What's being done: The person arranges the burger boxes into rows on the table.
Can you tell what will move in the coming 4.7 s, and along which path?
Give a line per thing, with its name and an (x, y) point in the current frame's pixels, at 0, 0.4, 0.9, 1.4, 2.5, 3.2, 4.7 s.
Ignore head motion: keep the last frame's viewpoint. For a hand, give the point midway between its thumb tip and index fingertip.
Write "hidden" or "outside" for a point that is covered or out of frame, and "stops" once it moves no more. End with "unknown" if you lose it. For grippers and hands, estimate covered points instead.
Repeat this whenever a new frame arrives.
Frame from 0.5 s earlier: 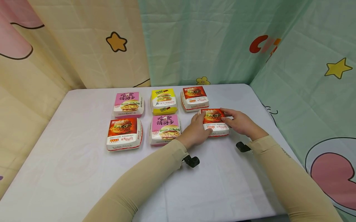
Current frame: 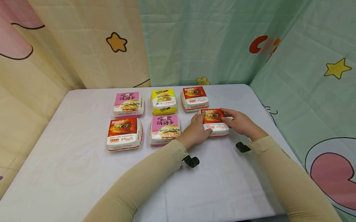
red and white burger box: (214, 121) (214, 121) (214, 121) (214, 122) (214, 121) (212, 121) (205, 122)
right hand: (220, 115) (220, 115) (220, 115) (220, 115) (220, 115) (218, 114) (210, 114)

